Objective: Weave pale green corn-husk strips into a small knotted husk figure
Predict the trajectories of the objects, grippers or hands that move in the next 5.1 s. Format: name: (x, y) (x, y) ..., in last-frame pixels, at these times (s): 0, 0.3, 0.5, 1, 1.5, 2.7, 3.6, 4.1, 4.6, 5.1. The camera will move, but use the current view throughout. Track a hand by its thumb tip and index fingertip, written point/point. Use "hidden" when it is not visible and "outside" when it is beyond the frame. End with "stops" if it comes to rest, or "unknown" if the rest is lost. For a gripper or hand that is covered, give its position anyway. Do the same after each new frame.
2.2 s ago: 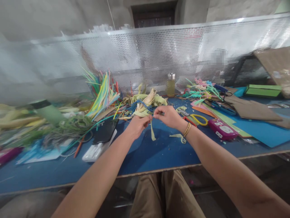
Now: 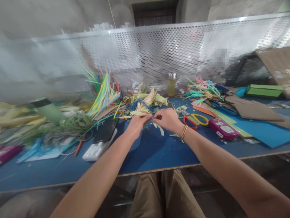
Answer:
left hand: (153, 115)/(151, 116) (153, 117)/(151, 115) (153, 117)/(150, 117) (152, 116)/(149, 117) (152, 116)/(148, 118) (156, 119)/(151, 119) (157, 117)/(155, 116) (158, 120)/(156, 120) (159, 122)/(158, 122) (153, 115)/(150, 115)
right hand: (152, 120)/(156, 122) (153, 120)/(155, 124) (153, 121)/(155, 124) (152, 124)/(154, 126) (152, 125)/(153, 127) (155, 108)/(157, 112) (156, 103)/(157, 108) (158, 102)/(159, 108) (158, 103)/(158, 108) (153, 116)/(157, 121)

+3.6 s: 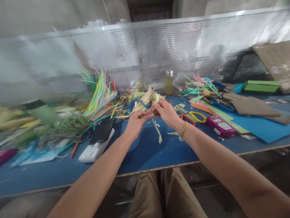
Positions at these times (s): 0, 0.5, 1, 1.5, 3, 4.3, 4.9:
pale green corn-husk strip weave: (153, 113) (153, 117) (154, 118) (149, 114) (148, 116) (148, 117) (148, 119)
left hand: (154, 115)/(152, 115) (155, 119)/(153, 119) (156, 121)/(155, 121) (150, 114)/(147, 113) (149, 115)/(146, 114) (150, 117)/(148, 120) (152, 120)/(149, 123)
right hand: (152, 101)/(153, 106) (154, 100)/(156, 106) (154, 101)/(155, 106) (150, 115)/(155, 119) (151, 112)/(153, 120) (151, 117)/(150, 118) (153, 116)/(154, 119)

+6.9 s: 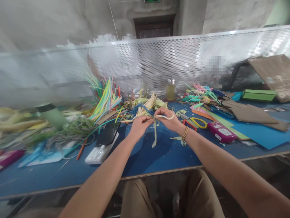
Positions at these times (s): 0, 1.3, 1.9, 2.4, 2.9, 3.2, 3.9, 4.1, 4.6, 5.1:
pale green corn-husk strip weave: (155, 119) (155, 119) (154, 116) (151, 116) (151, 116) (150, 117) (147, 116) (148, 116) (149, 116) (150, 118)
left hand: (155, 120)/(154, 122) (158, 121)/(154, 125) (156, 118)/(153, 122) (154, 118)/(151, 120) (153, 117)/(146, 122) (152, 117)/(146, 122) (149, 116)/(145, 121) (149, 116)/(147, 120) (152, 118)/(151, 119) (152, 119)/(152, 122)
right hand: (156, 117)/(156, 117) (155, 116)/(157, 119) (156, 114)/(157, 115) (156, 118)/(156, 121) (156, 116)/(157, 119) (156, 117)/(155, 117) (164, 111)/(161, 106) (163, 111)/(161, 105) (159, 116)/(157, 111) (157, 120)/(156, 117)

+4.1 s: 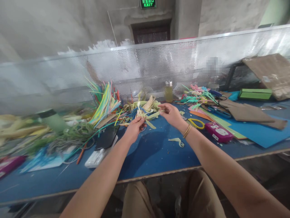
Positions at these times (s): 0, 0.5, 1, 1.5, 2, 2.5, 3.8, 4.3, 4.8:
pale green corn-husk strip weave: (145, 118) (147, 119) (148, 120) (149, 120) stops
left hand: (147, 119)/(145, 122) (149, 120)/(149, 121) (150, 121)/(150, 124) (150, 122)/(149, 126) (151, 121)/(149, 123) (153, 123)/(150, 123) (152, 120)/(149, 120) (150, 119)/(148, 121) (152, 121)/(150, 121)
right hand: (161, 113)/(158, 107) (157, 118)/(154, 114) (155, 122)/(153, 119) (154, 124)/(154, 120) (154, 122)/(153, 123) (152, 121)/(152, 124) (152, 119)/(153, 120) stops

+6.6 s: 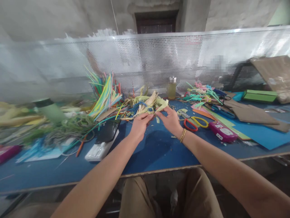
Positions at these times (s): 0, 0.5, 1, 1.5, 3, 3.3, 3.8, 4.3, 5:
left hand: (155, 115)/(154, 115) (157, 116)/(156, 117) (153, 114)/(151, 116) (153, 114)/(151, 114) (152, 114)/(149, 118) (157, 118)/(153, 121) (158, 119)/(151, 123) (151, 115)/(147, 114) (154, 120)/(151, 118)
right hand: (156, 112)/(157, 113) (155, 114)/(159, 117) (156, 115)/(157, 116) (153, 118)/(153, 119) (152, 120)/(149, 120) (156, 113)/(156, 115) (156, 114)/(159, 117) (156, 115)/(155, 115) (155, 116)/(154, 114)

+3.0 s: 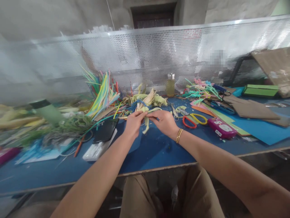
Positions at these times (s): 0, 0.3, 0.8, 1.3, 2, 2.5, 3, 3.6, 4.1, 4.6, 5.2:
pale green corn-husk strip weave: (147, 114) (150, 112) (152, 113) (147, 112) (149, 115) (149, 115) (149, 116) (151, 115) (151, 115) (151, 116) (159, 123)
left hand: (149, 112)/(146, 116) (154, 116)/(150, 119) (155, 117)/(148, 122) (148, 113)/(144, 112) (151, 119)/(148, 116) (151, 118)/(147, 117) (151, 118)/(146, 116) (152, 117)/(147, 116) (153, 118)/(148, 116) (155, 121)/(151, 121) (159, 127)/(157, 127)
right hand: (149, 118)/(146, 118) (153, 111)/(153, 113) (153, 112)/(157, 115) (153, 114)/(153, 113) (152, 114)/(151, 113) (150, 116)/(150, 115) (149, 116)/(151, 114) (153, 116)/(155, 118) (152, 116)/(155, 119) (153, 115)/(153, 116) (158, 106)/(161, 109)

